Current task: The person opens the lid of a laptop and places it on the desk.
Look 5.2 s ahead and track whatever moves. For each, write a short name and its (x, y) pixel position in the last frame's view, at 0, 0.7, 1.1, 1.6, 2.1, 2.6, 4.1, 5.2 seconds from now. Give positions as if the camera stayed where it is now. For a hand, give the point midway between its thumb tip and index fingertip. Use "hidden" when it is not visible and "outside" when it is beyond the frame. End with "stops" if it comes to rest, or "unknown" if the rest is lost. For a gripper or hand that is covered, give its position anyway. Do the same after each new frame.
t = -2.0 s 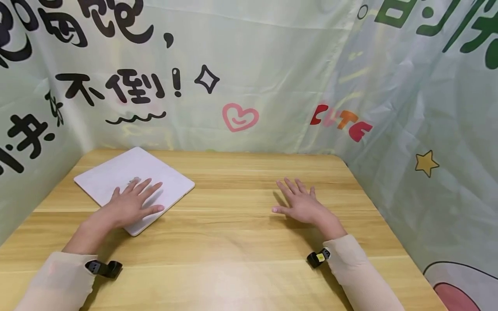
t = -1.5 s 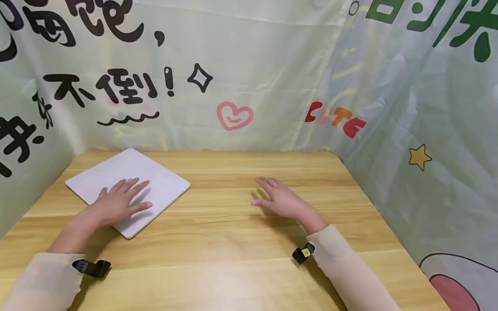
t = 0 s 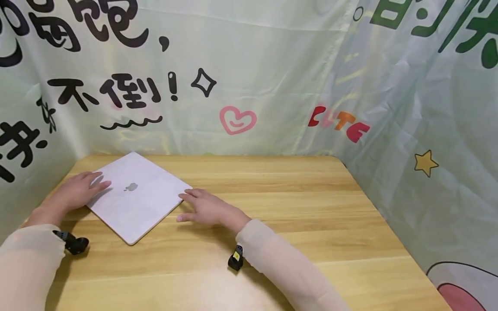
silver Apple laptop: (132, 193) (133, 192) (133, 195) (141, 198) (148, 203) (156, 208) (202, 211) (227, 219)
left hand: (104, 178) (97, 178) (94, 183) (100, 194) (103, 204) (107, 217) (155, 234) (184, 248)
right hand: (180, 207) (175, 212) (177, 213) (174, 218) unknown

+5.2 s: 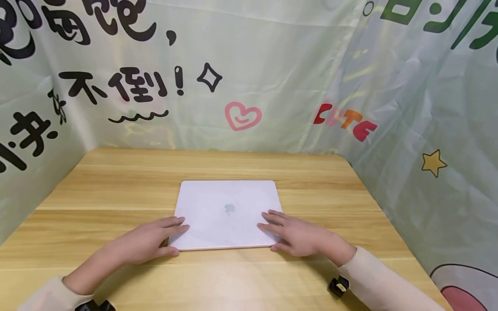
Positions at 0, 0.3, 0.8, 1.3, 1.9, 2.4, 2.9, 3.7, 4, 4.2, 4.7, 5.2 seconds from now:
right hand: (269, 238) (269, 241) (247, 241) (232, 245) (232, 246) (235, 243) (232, 236) (234, 219) (233, 215) (233, 209) (234, 186) (234, 163)

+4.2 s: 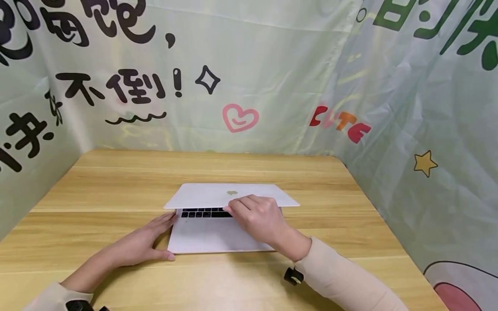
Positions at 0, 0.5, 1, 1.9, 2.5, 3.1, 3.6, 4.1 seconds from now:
silver Apple laptop: (231, 214) (231, 213) (232, 205) (232, 195) (232, 190) stops
right hand: (232, 209) (233, 186) (233, 163) (232, 139) (231, 126) stops

